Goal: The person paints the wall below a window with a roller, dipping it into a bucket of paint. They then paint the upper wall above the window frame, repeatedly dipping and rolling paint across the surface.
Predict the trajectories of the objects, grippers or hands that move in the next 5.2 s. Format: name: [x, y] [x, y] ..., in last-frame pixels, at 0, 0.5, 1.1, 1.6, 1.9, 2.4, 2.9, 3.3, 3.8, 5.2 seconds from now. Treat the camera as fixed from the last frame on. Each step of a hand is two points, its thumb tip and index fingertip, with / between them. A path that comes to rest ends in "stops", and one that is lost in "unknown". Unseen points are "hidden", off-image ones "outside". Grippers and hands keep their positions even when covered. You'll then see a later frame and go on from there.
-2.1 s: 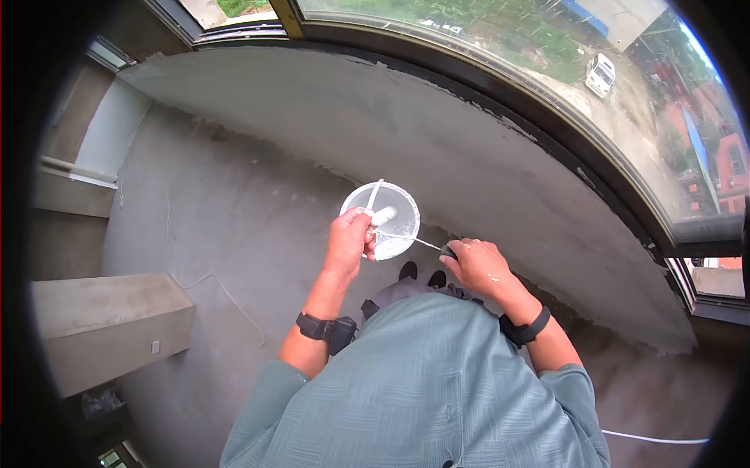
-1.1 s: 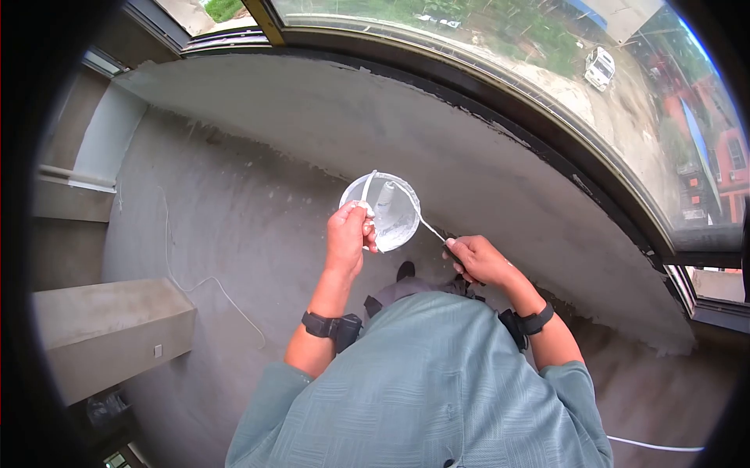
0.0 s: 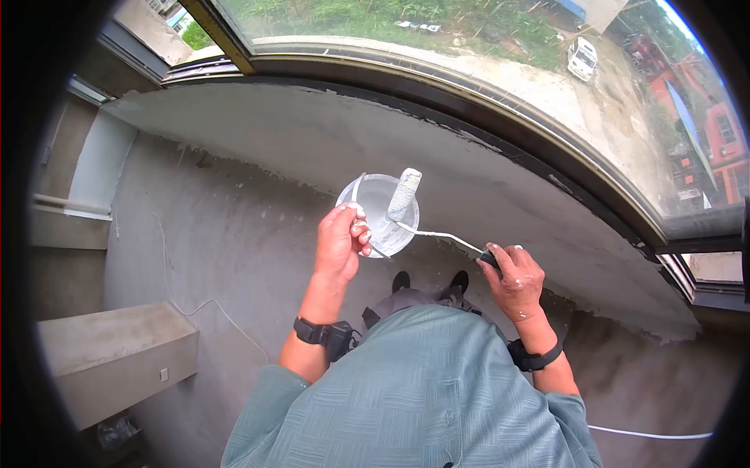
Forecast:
small white paint bucket: [379, 215] [388, 218] [383, 221] [382, 222] [382, 225] [375, 231] [375, 230] [370, 233] [369, 233] [360, 235]
mini paint roller with black grip: [436, 234] [473, 193] [482, 203] [488, 200] [487, 201] [459, 185] [459, 185] [451, 180] [490, 201] [442, 176]
left hand: [355, 208]/[357, 216] [363, 210]/[365, 217] [359, 212]/[360, 219] [356, 215]/[358, 224] [358, 218]/[360, 225] [350, 224]/[352, 230] [349, 223]/[351, 229] [348, 225]/[349, 232] [347, 226]/[349, 232] [339, 230]/[342, 236]
right hand: [486, 262]/[493, 246] [516, 240]/[523, 221] [523, 250]/[533, 233] [530, 248]/[538, 229] [527, 248]/[536, 230] [504, 228]/[512, 209] [503, 228]/[511, 208] [497, 223]/[505, 204] [532, 247]/[541, 229] [490, 216]/[496, 198]

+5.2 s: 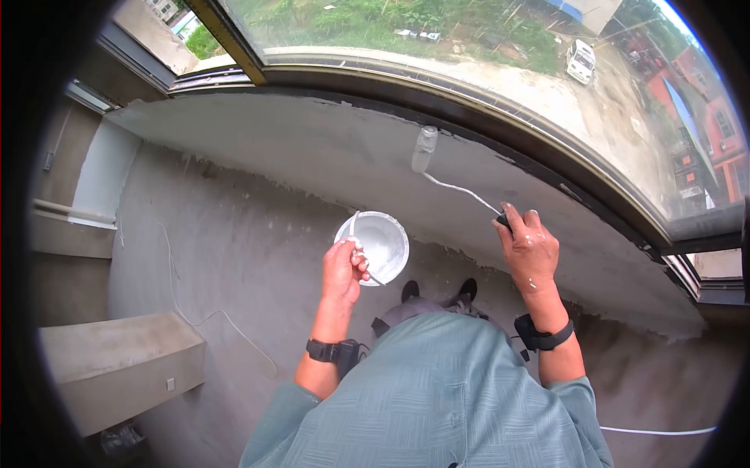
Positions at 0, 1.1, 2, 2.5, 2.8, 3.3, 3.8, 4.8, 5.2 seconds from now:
small white paint bucket: [374, 247] [367, 244] [368, 245] [369, 249] [381, 246] [380, 249] [379, 253] [380, 253] [391, 250]
mini paint roller with black grip: [455, 187] [444, 189] [436, 189] [452, 183] [469, 192] [499, 213] [477, 198] [471, 200] [490, 203]
right hand: [502, 226]/[508, 207] [494, 227]/[501, 208] [486, 222]/[493, 204] [497, 219]/[503, 200] [512, 231]/[519, 213] [534, 258]/[543, 241] [510, 240]/[519, 223] [507, 237]/[515, 220] [524, 247]/[533, 229]

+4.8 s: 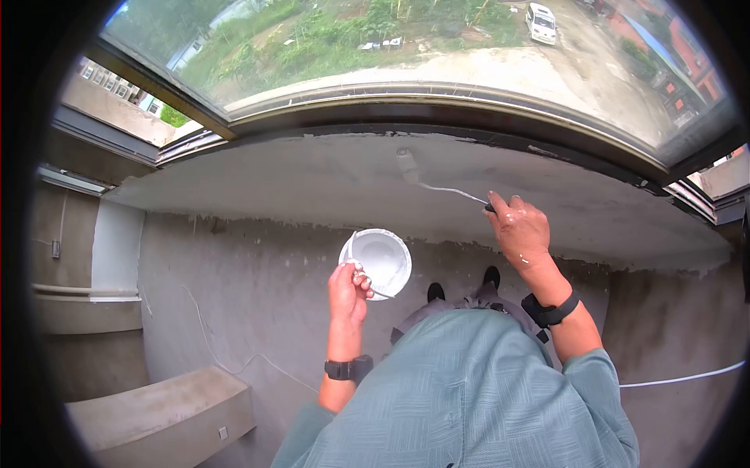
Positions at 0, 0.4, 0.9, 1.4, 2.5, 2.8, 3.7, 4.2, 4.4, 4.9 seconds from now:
small white paint bucket: [376, 263] [385, 258] [387, 257] [381, 261] [386, 261] [404, 257] [423, 265] [417, 261] [418, 262] [411, 265]
mini paint roller with black grip: [445, 190] [465, 187] [473, 194] [472, 195] [462, 187] [500, 194] [515, 207] [532, 214] [514, 207] [530, 204]
left hand: [352, 261]/[354, 270] [359, 255]/[363, 263] [364, 253]/[366, 261] [358, 258]/[360, 266] [361, 257]/[363, 264] [380, 254]/[382, 262] [396, 261]/[400, 268] [392, 258]/[394, 265] stops
right hand: [492, 215]/[494, 196] [511, 220]/[514, 200] [518, 227]/[522, 208] [516, 228]/[520, 209] [510, 219]/[513, 199] [545, 229]/[551, 209] [562, 235]/[563, 220] [581, 245]/[582, 232] [567, 236]/[569, 227] [588, 225]/[591, 209]

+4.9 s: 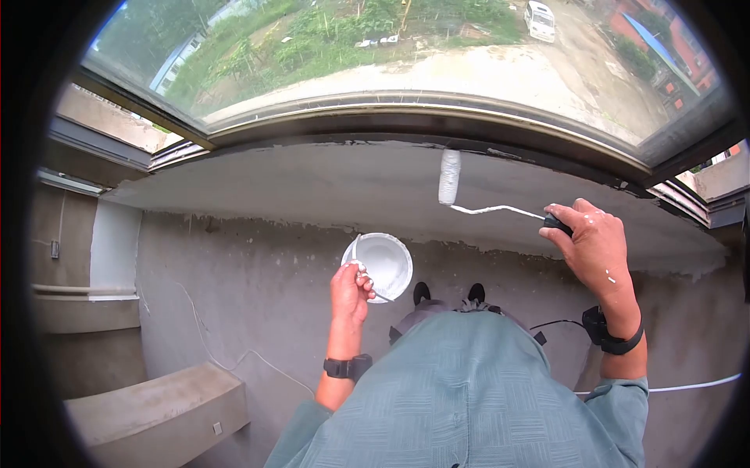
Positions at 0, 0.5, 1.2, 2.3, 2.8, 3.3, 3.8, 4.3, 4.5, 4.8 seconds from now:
small white paint bucket: [379, 268] [373, 267] [371, 269] [391, 269] [406, 271] [410, 267] [429, 273] [429, 258] stops
mini paint roller with black grip: [487, 209] [498, 212] [480, 210] [564, 230] [530, 222] [457, 279] [439, 283] [440, 265] [442, 272] [438, 279]
left hand: [356, 263]/[359, 269] [351, 265]/[354, 271] [348, 265]/[350, 274] [364, 265]/[365, 272] [377, 266]/[379, 274] [382, 263]/[385, 271] [411, 267]/[413, 278] [410, 261]/[413, 272] [414, 256]/[417, 268] [409, 255]/[412, 265]
right hand: [551, 231]/[556, 214] [561, 234]/[568, 214] [543, 231]/[551, 213] [612, 262]/[621, 245] [579, 248]/[587, 234] [507, 283]/[515, 271] [475, 285]/[474, 281] [487, 280]/[484, 276] [479, 289]/[484, 288] [472, 288]/[485, 290]

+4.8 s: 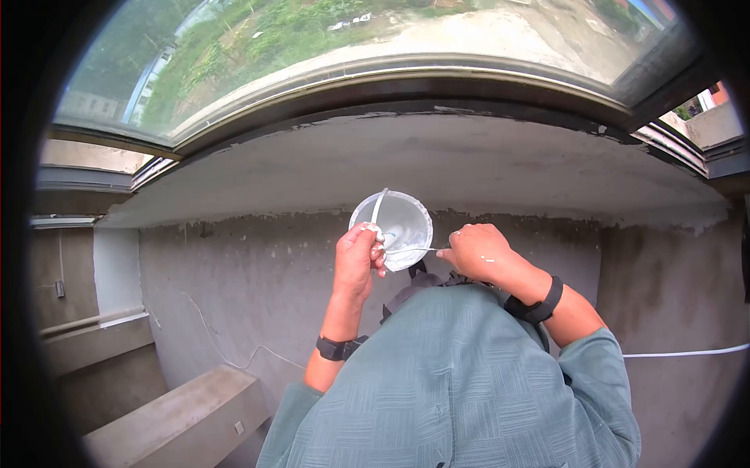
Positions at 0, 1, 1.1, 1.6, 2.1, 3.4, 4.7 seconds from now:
small white paint bucket: [391, 229] [395, 210] [397, 213] [393, 216] [389, 222] [435, 220] [481, 223]
mini paint roller with black grip: [410, 249] [481, 178] [492, 171] [534, 180] [452, 175] [577, 188] [589, 180]
left hand: [373, 228]/[377, 238] [366, 207]/[372, 216] [369, 208]/[373, 216] [370, 212]/[373, 221] [364, 219]/[368, 226] [406, 217]/[410, 227] [454, 218]/[458, 228]
right hand: [447, 255]/[463, 256] [546, 216]/[549, 189] [552, 212]/[559, 186] [583, 224]/[591, 201] [520, 204]/[526, 178] [622, 226]/[630, 208] [629, 212]/[635, 194]

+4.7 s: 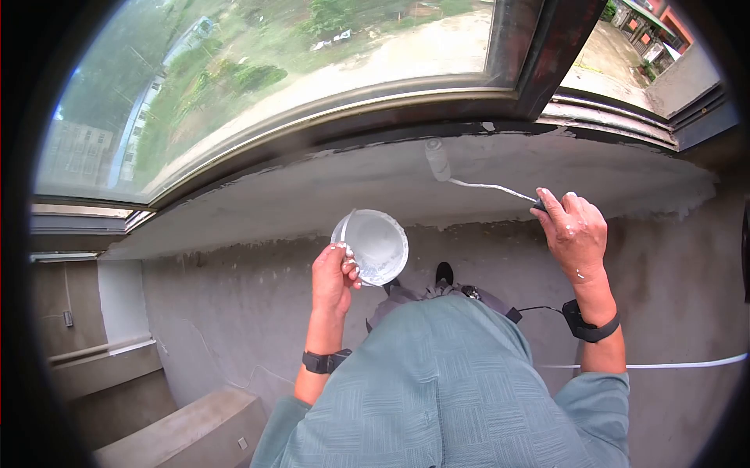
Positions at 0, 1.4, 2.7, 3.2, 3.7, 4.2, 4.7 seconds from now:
small white paint bucket: [371, 247] [305, 261] [291, 276] [292, 270] [315, 262] [341, 261] [361, 263]
mini paint roller with black grip: [480, 186] [344, 189] [309, 194] [295, 195] [399, 186] [498, 183] [451, 182]
left hand: [344, 246]/[348, 255] [289, 263]/[292, 268] [278, 279]/[281, 283] [277, 274]/[279, 278] [293, 263]/[296, 268] [316, 260]/[319, 268] [329, 261]/[332, 270]
right hand: [542, 212]/[545, 190] [403, 201]/[398, 180] [357, 202]/[352, 184] [340, 203]/[336, 186] [455, 214]/[457, 194] [544, 223]/[551, 204] [504, 213]/[509, 193]

